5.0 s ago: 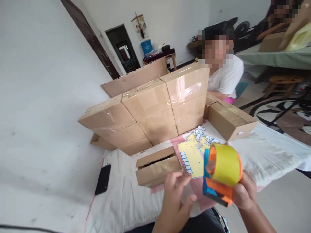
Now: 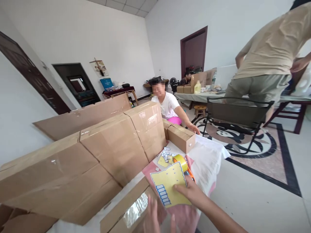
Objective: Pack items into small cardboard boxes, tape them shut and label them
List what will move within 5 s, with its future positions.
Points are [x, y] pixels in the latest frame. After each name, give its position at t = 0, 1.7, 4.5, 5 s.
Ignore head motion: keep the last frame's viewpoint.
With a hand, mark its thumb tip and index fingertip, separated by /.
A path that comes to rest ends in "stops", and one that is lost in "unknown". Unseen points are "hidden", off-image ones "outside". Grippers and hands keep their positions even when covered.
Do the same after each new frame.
yellow label sheet: [170, 186] outside [165, 171] [165, 171]
right hand: [172, 186]/[171, 182] outside/[181, 213] [150, 193]/[147, 191] [152, 221]/[149, 222]

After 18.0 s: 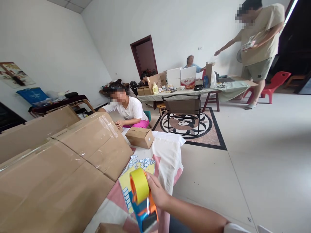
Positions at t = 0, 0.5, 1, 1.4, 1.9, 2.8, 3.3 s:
orange and blue tape dispenser with yellow roll: [143, 197] [170, 201] [153, 164] stops
small cardboard box: [111, 228] [111, 228] [111, 228] [111, 228] outside outside outside
right hand: [147, 176]/[140, 180] [168, 170]/[175, 196] [150, 153]/[153, 156] outside/[128, 232] outside [126, 191]/[131, 174] [136, 190]/[133, 178]

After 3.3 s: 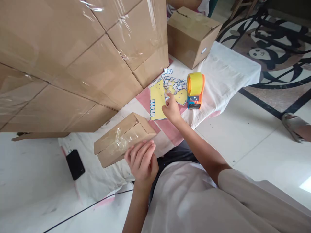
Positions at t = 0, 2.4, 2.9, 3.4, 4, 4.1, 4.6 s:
yellow label sheet: [158, 100] [172, 115] [172, 115] [169, 109] [166, 102] stops
small blue-edged white label: hidden hidden hidden [152, 141] [154, 132] [155, 120] [149, 120]
right hand: [165, 107]/[164, 95] [174, 144]/[170, 136] [173, 143]/[172, 136] unknown

